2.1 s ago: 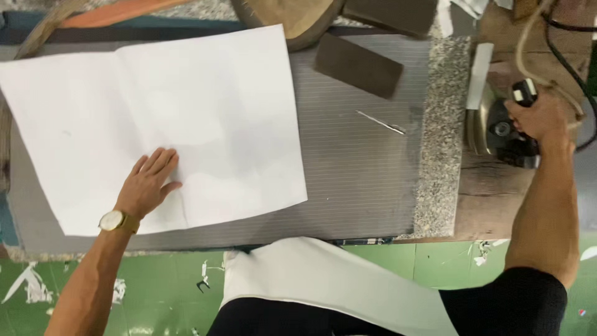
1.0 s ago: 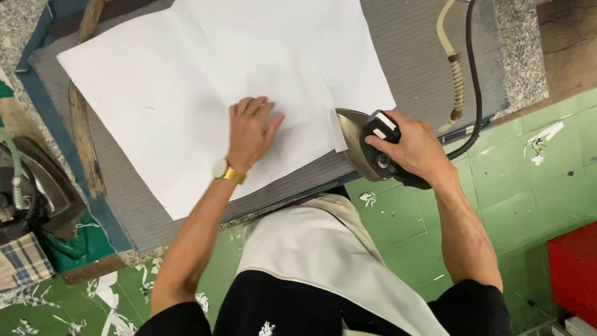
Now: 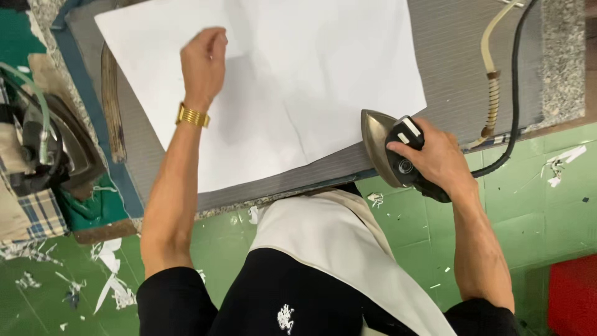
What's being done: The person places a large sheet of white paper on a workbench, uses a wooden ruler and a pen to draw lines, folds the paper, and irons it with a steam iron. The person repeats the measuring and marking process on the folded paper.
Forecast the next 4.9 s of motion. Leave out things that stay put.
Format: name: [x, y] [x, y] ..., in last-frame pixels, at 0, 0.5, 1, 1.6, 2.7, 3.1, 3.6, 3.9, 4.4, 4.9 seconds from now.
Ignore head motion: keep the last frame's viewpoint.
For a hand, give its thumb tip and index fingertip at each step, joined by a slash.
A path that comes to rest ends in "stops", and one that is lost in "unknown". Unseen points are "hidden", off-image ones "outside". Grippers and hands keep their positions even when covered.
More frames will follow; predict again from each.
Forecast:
steam iron with black handle: [401, 154] [335, 152] [304, 128] [292, 109] [290, 139] [295, 124] [305, 132] [342, 163] [530, 149] outside
left hand: [219, 37]/[226, 35] [266, 116]/[265, 96] [254, 135]/[248, 99] [252, 133]/[243, 95] [234, 130]/[230, 100] [228, 128]/[229, 101] [229, 127]/[229, 100] [279, 118]/[268, 93] [317, 133]/[299, 102] [330, 124]/[308, 105]
right hand: [390, 143]/[404, 129] [319, 141]/[338, 127] [285, 110]/[304, 104] [274, 89]/[294, 88] [263, 124]/[282, 122] [271, 100]/[286, 101] [281, 110]/[299, 110] [310, 163]/[323, 152] [512, 129]/[519, 130] outside

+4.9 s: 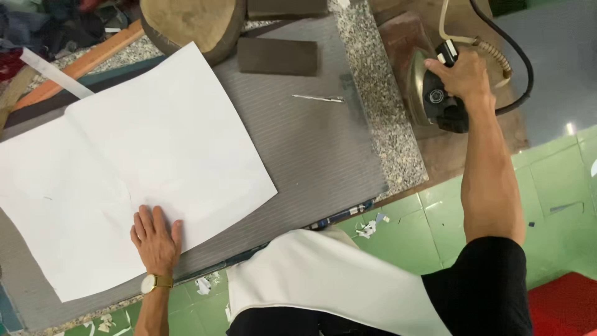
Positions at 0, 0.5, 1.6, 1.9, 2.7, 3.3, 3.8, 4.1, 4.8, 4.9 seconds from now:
large white paper sheet: [131, 173] [131, 173] [152, 174] [156, 155] [163, 155] [162, 155] [159, 155] [163, 153] [144, 134] [149, 133]
steam iron with black handle: [440, 89] [418, 55] hidden hidden hidden hidden hidden hidden hidden hidden
left hand: [178, 221]/[156, 207] [183, 221]/[158, 206] [66, 248]/[47, 259] [38, 247]/[35, 249] [172, 226]/[154, 197] [176, 225]/[166, 206] [166, 215]/[161, 224] [170, 213]/[168, 208] [182, 215]/[178, 211] [185, 214]/[181, 211]
right hand: [427, 60]/[450, 74] [410, 28]/[432, 27] [230, 149]/[240, 153] [257, 137]/[266, 145] [250, 138]/[258, 116] [269, 171]/[271, 157] [278, 171]/[280, 159] [277, 167]/[287, 156] [286, 167]/[297, 156] [328, 141]/[336, 131]

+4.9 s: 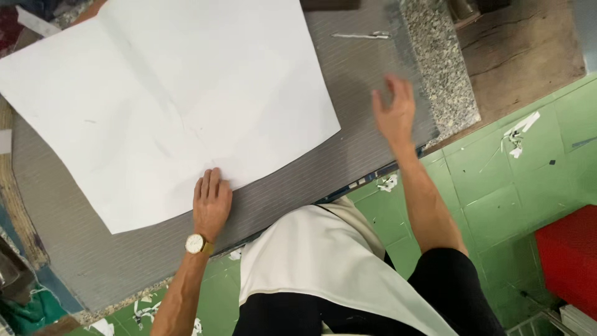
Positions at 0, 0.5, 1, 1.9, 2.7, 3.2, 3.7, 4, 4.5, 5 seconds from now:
large white paper sheet: [175, 101] [181, 90] [201, 110] [199, 120] [192, 112] [189, 110] [187, 105] [179, 103] [181, 105] [190, 97]
left hand: [227, 185]/[223, 182] [231, 183]/[228, 177] [232, 182]/[225, 177] [191, 165]/[190, 172] [167, 146]/[166, 159] [144, 143]/[144, 151] [155, 146]/[156, 148] [130, 135]/[130, 136] [184, 169]/[180, 166] [237, 199]/[215, 174]
right hand: [376, 89]/[386, 75] outside unknown

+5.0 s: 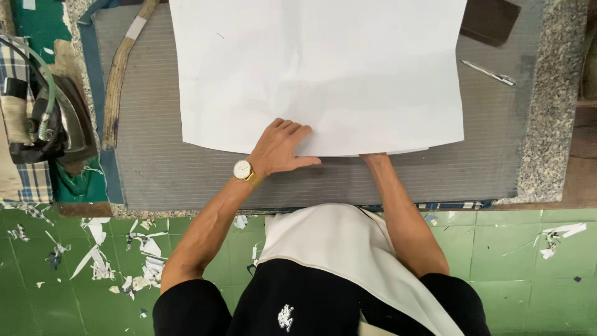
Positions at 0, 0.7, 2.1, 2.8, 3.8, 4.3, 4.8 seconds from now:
large white paper sheet: [319, 56] [309, 35] [305, 65] [316, 85] [312, 72] stops
steam iron with black handle: hidden outside outside outside outside outside [566, 151]
left hand: [322, 164]/[310, 133] [309, 107]/[317, 90] [281, 116]/[266, 92] [317, 158]/[317, 126] [271, 156]/[254, 138] [239, 225]/[229, 223] [233, 177]/[219, 168]
right hand: [316, 140]/[324, 123] [364, 138]/[369, 122] [414, 104]/[447, 88] [417, 134]/[441, 117] outside outside [579, 125]/[596, 118]

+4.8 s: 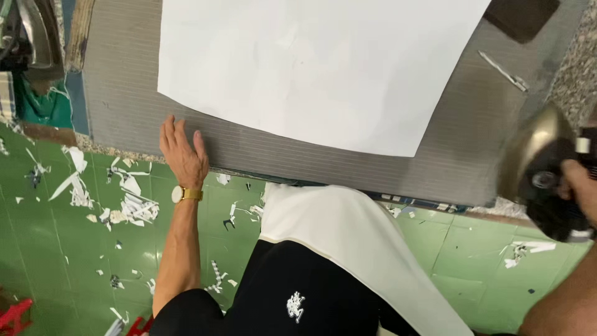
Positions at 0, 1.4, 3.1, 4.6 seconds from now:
large white paper sheet: [312, 51] [312, 51] [312, 51] [302, 34]
steam iron with black handle: [550, 175] [305, 194] outside hidden
curved wooden ruler: [80, 23] [80, 23] [80, 23] outside
silver pen: [504, 72] [504, 72] [504, 72] [434, 123]
left hand: [198, 133]/[185, 120] [289, 121]/[291, 88] [283, 100]/[279, 68] [76, 30]/[87, 34]
right hand: [571, 152]/[591, 148] [310, 185]/[317, 154] unknown

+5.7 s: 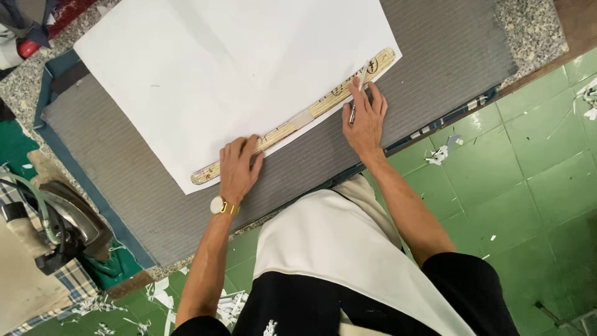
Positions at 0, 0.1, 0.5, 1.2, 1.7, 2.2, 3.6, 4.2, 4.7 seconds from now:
left hand: [261, 154]/[258, 137] [253, 160]/[247, 145] [255, 164]/[248, 150] [228, 169]/[220, 158] [272, 157]/[263, 138] [301, 157]/[290, 134] [298, 160]/[280, 139] [256, 165]/[232, 152] [241, 173]/[212, 161]

